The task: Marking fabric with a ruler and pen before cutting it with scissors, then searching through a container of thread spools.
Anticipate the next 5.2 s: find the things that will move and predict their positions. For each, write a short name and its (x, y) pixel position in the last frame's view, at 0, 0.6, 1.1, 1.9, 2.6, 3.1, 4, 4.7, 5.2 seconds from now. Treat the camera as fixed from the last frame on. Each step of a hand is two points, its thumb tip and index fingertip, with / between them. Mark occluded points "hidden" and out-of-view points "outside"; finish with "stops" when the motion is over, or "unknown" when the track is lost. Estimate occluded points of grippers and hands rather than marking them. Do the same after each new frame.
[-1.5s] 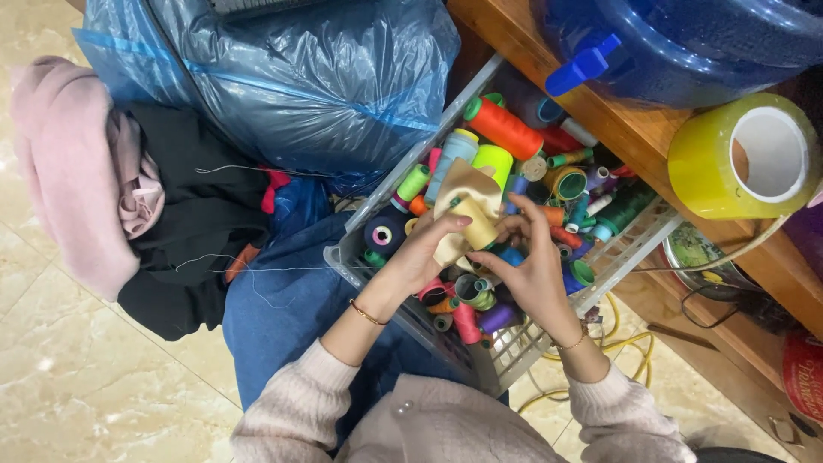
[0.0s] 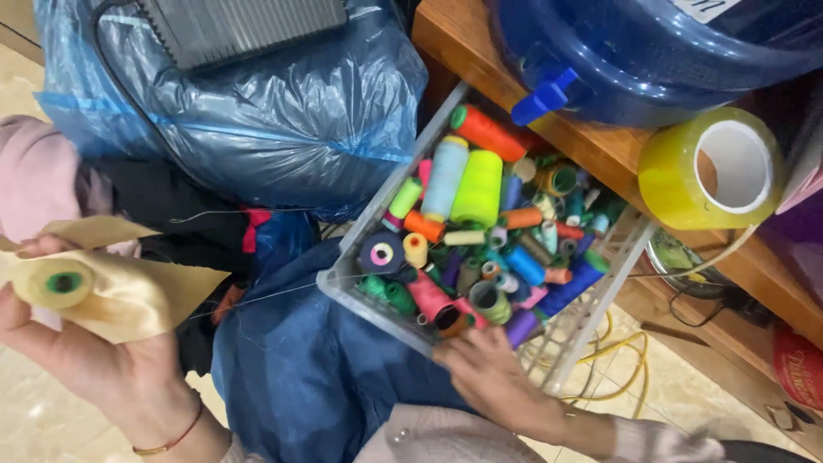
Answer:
yellow thread spool with gold fabric scrap: (84, 288) (176, 290) (306, 281) (301, 405) hidden hidden hidden hidden hidden
gray plastic basket of thread spools: (486, 238) (509, 156) (516, 153) (518, 165) (518, 165) (518, 165) (518, 165) hidden hidden
left hand: (16, 285)/(22, 248) (151, 280)/(171, 256) (293, 277)/(309, 279) (298, 372)/(317, 367) unknown
right hand: (460, 360)/(434, 357) (567, 173)/(552, 156) (567, 164)/(548, 141) (438, 381)/(420, 304) (676, 454)/(651, 384) outside outside outside outside

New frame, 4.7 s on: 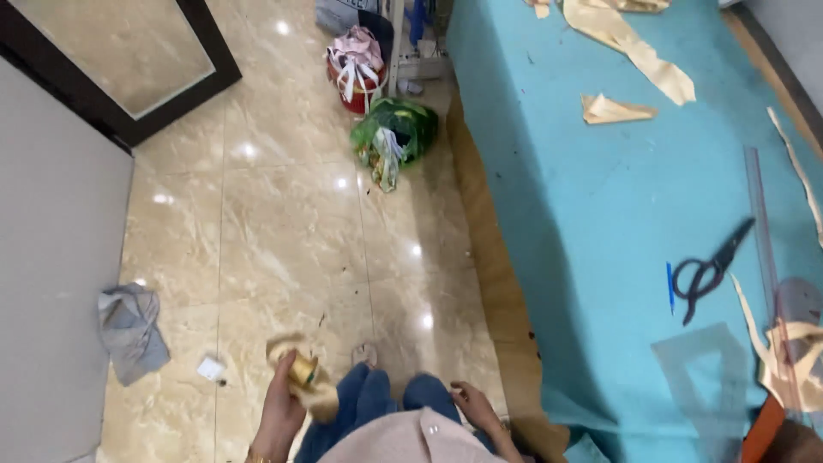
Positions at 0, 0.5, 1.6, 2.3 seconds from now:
yellow thread spool with gold fabric scrap: (302, 373) (394, 224) (376, 28) (394, 14)
gold satin fabric strip: (539, 8) (539, 8) outside (577, 29)
left hand: (297, 352)/(302, 351) (392, 203)/(399, 211) (371, 13)/(374, 21) outside/(392, 9)
right hand: (451, 392)/(451, 384) (474, 315)/(473, 310) outside outside

